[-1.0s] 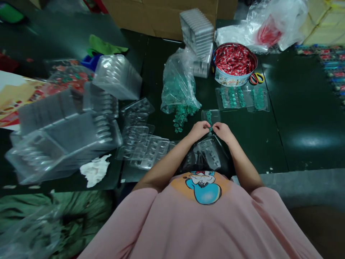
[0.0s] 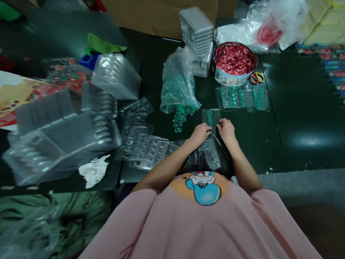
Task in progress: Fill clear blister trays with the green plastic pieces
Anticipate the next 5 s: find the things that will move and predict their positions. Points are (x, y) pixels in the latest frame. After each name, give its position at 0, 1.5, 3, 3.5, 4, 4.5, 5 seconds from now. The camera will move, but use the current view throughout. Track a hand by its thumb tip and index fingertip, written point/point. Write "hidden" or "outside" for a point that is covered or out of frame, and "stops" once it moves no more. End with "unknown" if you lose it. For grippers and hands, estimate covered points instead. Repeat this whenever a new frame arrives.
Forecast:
clear blister tray with green pieces: (212, 120) (213, 120) (244, 98) stops
small green plastic piece: hidden hidden hidden hidden (188, 122) (199, 120) (200, 120)
left hand: (210, 132)/(212, 130) (212, 132)/(217, 130) (188, 139)/(190, 139) (180, 132)/(182, 127) (187, 124)/(187, 121) (199, 120)/(199, 120) (198, 123)/(201, 119)
right hand: (218, 125)/(218, 122) (225, 117)/(222, 112) (223, 125)/(221, 126) (210, 112)/(210, 110) (192, 125)/(189, 122) (199, 121)/(198, 120) (202, 122)/(199, 121)

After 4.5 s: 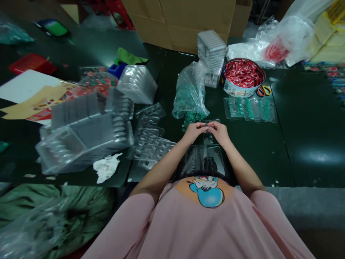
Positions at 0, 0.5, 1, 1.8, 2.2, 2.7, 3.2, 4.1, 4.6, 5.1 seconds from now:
small green plastic piece: (208, 127) (209, 127) (209, 129) (210, 128) (211, 129) (211, 133) (214, 132) (213, 120) stops
left hand: (208, 127)/(208, 126) (207, 129)/(209, 126) (207, 131)/(211, 127) (207, 130)/(209, 131) (206, 130)/(207, 131) (208, 133)/(209, 132) (212, 132)/(214, 130) (211, 122)/(213, 120) stops
right hand: (208, 128)/(206, 126) (210, 129)/(208, 127) (211, 130)/(209, 131) (212, 129)/(211, 131) (215, 128)/(214, 130) (213, 134)/(211, 134) (214, 131)/(213, 131) (220, 127)/(218, 125) (218, 124)/(215, 121) (214, 124)/(212, 119)

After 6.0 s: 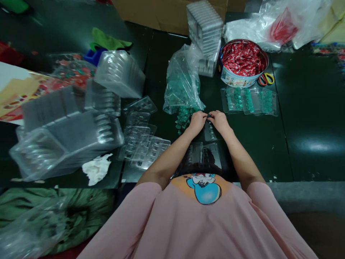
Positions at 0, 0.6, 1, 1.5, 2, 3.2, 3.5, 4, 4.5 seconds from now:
small green plastic piece: hidden hidden hidden hidden (202, 122) (206, 121) (202, 115) (209, 119) (209, 120)
left hand: (205, 117)/(209, 118) (190, 126)/(194, 123) (186, 123)/(188, 123) (188, 124)/(191, 124) (200, 122)/(199, 121) (203, 122)/(201, 120) (202, 114)/(199, 113) (206, 121)/(207, 116) (204, 123)/(207, 121)
right hand: (209, 118)/(208, 115) (207, 119)/(207, 115) (212, 119)/(209, 117) (207, 123)/(204, 121) (202, 124)/(203, 120) (207, 119)/(210, 122) (213, 114)/(216, 116) (210, 119)/(213, 118) (213, 120)/(211, 120)

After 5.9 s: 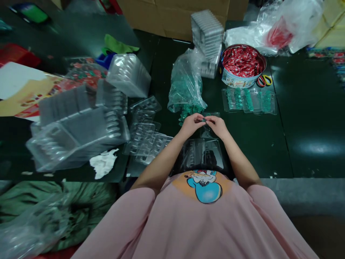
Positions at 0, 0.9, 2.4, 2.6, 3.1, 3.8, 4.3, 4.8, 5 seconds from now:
small green plastic piece: (204, 119) (208, 117) (202, 120) (203, 121) (202, 122) (201, 123) (209, 120) (203, 125) (203, 126)
left hand: (204, 124)/(203, 120) (209, 115)/(207, 116) (201, 117)/(200, 115) (203, 118)/(201, 117) (201, 117)/(200, 116) (201, 122)/(200, 118) (203, 129)/(202, 123) (203, 132)/(203, 122) (203, 132)/(204, 123)
right hand: (207, 122)/(204, 120) (207, 121)/(209, 117) (213, 115)/(214, 113) (205, 121)/(205, 117) (204, 122)/(206, 119) (204, 122)/(204, 124) (211, 119)/(212, 117) (203, 128)/(204, 126) (204, 129)/(204, 127)

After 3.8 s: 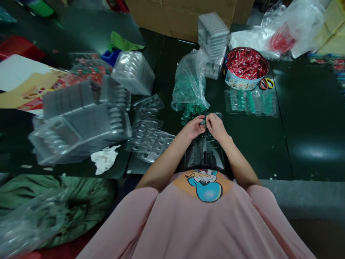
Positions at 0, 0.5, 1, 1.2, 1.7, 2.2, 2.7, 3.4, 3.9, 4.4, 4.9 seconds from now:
small green plastic piece: (204, 122) (212, 119) (206, 124) (206, 125) (206, 121) (204, 120) (205, 120) hidden hidden hidden hidden
left hand: (204, 121)/(203, 117) (206, 128)/(205, 122) (206, 131)/(206, 121) (206, 131)/(207, 122) (206, 128)/(206, 118) (203, 125)/(202, 117) (205, 121)/(205, 120) (144, 90)/(143, 89) (45, 61)/(44, 55) (120, 65)/(125, 71) (198, 128)/(201, 126)
right hand: (207, 121)/(207, 123) (214, 119)/(216, 117) (207, 127)/(207, 125) (207, 128)/(207, 127) (210, 123)/(210, 124) (213, 118)/(214, 118) (206, 121)/(208, 120) (193, 125)/(186, 121) (210, 126)/(205, 124) (212, 125)/(209, 124) (211, 123)/(208, 122)

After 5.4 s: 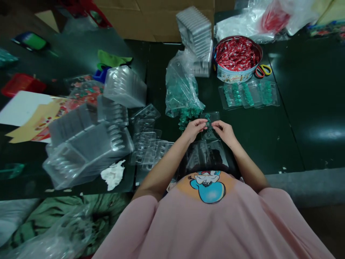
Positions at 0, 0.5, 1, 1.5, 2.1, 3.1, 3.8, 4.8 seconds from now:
left hand: (208, 124)/(207, 121) (210, 123)/(210, 121) (210, 126)/(210, 122) (203, 126)/(205, 121) (200, 124)/(201, 121) (207, 124)/(205, 125) (208, 126)/(205, 126) (209, 132)/(211, 130)

